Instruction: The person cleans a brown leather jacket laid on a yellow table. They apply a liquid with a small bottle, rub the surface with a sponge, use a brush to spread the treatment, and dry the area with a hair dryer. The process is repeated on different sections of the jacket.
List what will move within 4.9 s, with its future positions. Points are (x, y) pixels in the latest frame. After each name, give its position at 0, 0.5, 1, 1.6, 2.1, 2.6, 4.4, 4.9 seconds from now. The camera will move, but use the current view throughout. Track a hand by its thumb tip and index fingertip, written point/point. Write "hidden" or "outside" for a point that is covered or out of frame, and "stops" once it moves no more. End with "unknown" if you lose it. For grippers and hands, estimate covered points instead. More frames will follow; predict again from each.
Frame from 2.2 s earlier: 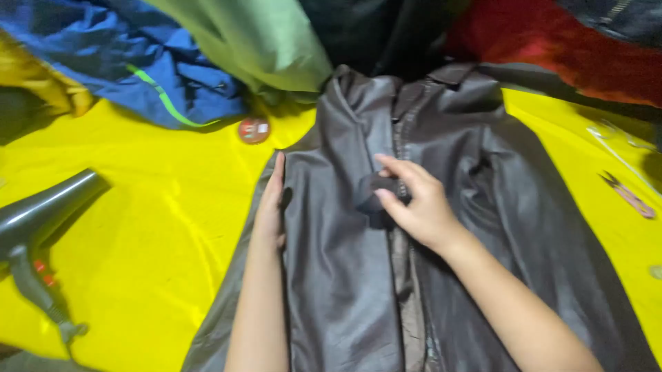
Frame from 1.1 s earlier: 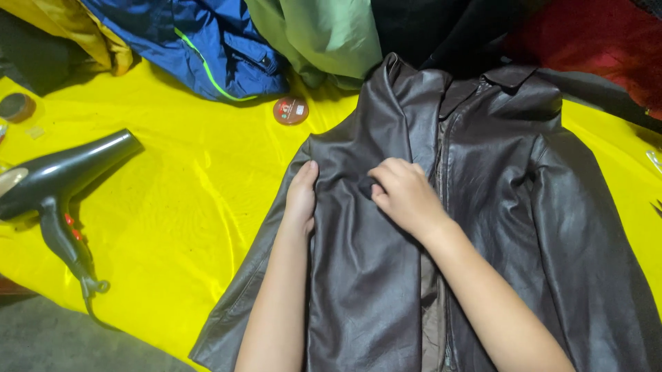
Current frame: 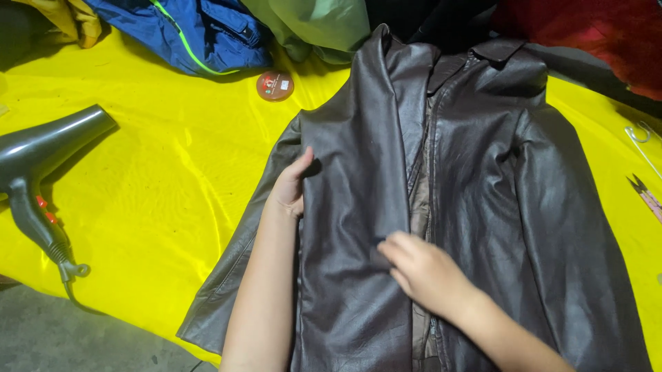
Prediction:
dark sponge: (383, 255) (394, 242) (409, 226) (351, 235) (374, 328) (391, 338) hidden (564, 341)
left hand: (312, 151)/(334, 154) (309, 146)/(329, 147) (279, 135)/(302, 126) (268, 130)/(309, 124) (286, 133)/(321, 129) (302, 133)/(315, 131) (296, 134)/(314, 140) (300, 134)/(318, 136)
right hand: (396, 270)/(381, 247) outside/(399, 356) (412, 241)/(402, 209) (353, 242)/(339, 234) (383, 357)/(368, 347) (405, 353)/(384, 325) (396, 370)/(377, 361) (598, 358)/(609, 347)

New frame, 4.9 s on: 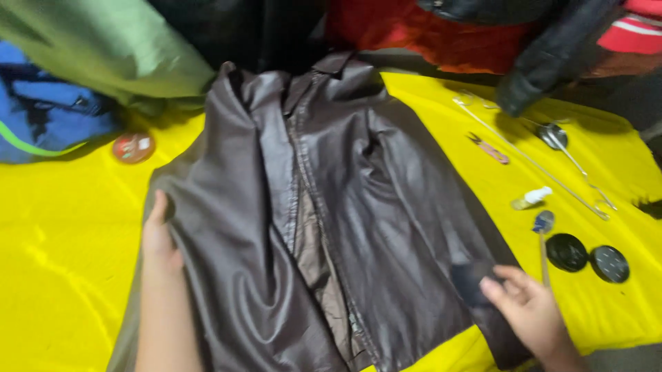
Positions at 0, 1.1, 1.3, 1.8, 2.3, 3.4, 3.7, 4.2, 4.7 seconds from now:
brown leather jacket: (310, 222) (314, 209) (317, 209) (318, 222) (304, 227) (299, 214) (299, 212) (298, 216) (299, 218)
dark sponge: (472, 282) (522, 243) (522, 243) (522, 243) (522, 243) hidden hidden hidden hidden
small spray bottle with white cap: (532, 198) (532, 198) (532, 198) (525, 184) (254, 212) (230, 234) (214, 266) (226, 353) (276, 270)
left hand: (165, 188)/(189, 184) (164, 187)/(183, 178) (163, 186)/(185, 177) (163, 189)/(188, 184) (160, 186)/(191, 188) (155, 184)/(181, 187) (156, 184)/(180, 187) (150, 188)/(178, 183) (148, 190)/(177, 185)
right hand: (485, 287)/(491, 275) (557, 225)/(581, 214) (540, 200)/(576, 186) (514, 180)/(522, 187) (238, 223)/(251, 213) (214, 241)/(236, 231) (198, 271)/(222, 261) (214, 357)/(234, 336) (266, 275)/(289, 269)

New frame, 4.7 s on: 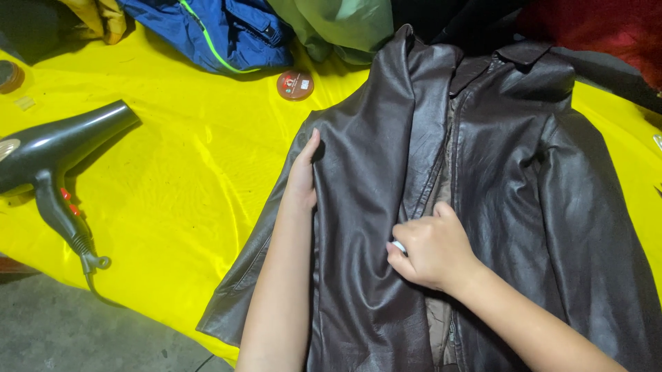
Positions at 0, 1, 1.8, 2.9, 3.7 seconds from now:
small spray bottle with white cap: (399, 247) (327, 310) hidden (328, 369) outside
right hand: (388, 247)/(411, 251) (321, 315)/(339, 306) (433, 343)/(444, 368) (331, 343)/(351, 355) outside

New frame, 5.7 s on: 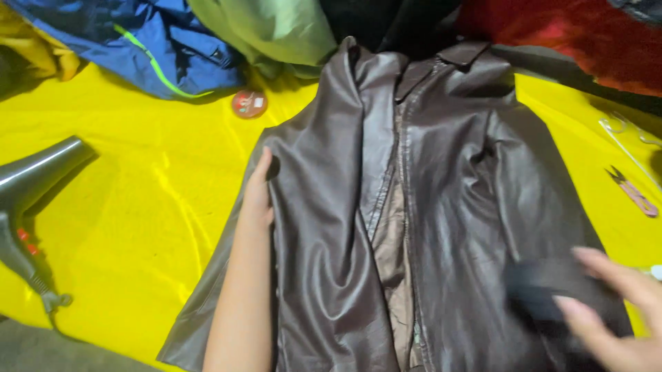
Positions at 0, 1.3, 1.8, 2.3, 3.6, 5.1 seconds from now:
dark sponge: (559, 291) (323, 233) (344, 330) (380, 270) outside (421, 348)
left hand: (271, 147)/(293, 150) (278, 149)/(288, 150) (272, 154)/(280, 153) (272, 151)/(288, 151) stops
right hand: (565, 308)/(586, 259) (318, 247)/(306, 218) (354, 361)/(339, 352) (381, 281)/(376, 253) outside (415, 369)/(415, 323)

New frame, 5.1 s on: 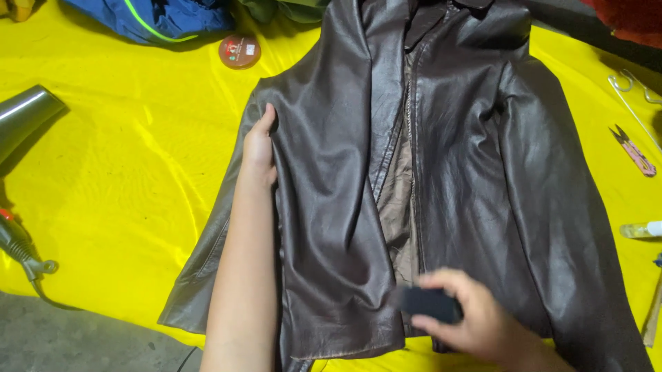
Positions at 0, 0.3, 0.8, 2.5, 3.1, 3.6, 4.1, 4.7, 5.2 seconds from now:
brown leather jacket: (403, 174) (401, 170) (406, 168) (395, 176) (405, 159) hidden hidden (399, 174) (398, 159)
dark sponge: (426, 304) (364, 142) (350, 189) hidden outside outside outside hidden hidden
wooden stick brush with blue-grey head: (656, 305) (656, 305) (656, 305) (656, 305) (656, 305) outside outside (312, 139) (324, 240)
right hand: (420, 323)/(421, 280) (353, 143)/(364, 119) (343, 194)/(339, 183) unknown

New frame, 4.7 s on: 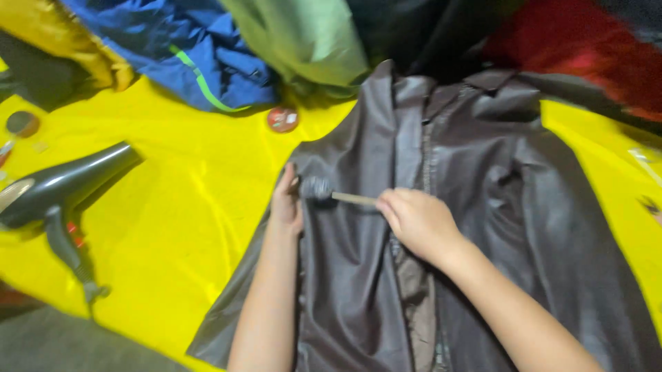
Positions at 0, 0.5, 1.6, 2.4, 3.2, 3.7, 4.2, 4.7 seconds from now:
brown leather jacket: (419, 232) (417, 218) (412, 219) (413, 218) (415, 215) (411, 214) (411, 216) (411, 220)
wooden stick brush with blue-grey head: (339, 195) (345, 291) outside (358, 254) (372, 215) (382, 190) (374, 240) (403, 358)
left hand: (294, 164)/(315, 161) (297, 158)/(321, 162) (268, 163)/(317, 153) (274, 160)/(316, 151) (276, 159)/(316, 151) (288, 156)/(314, 152) (294, 156)/(320, 157) (295, 155)/(320, 156)
right hand: (381, 209)/(386, 210) (372, 295)/(392, 293) outside (390, 264)/(399, 265) unknown

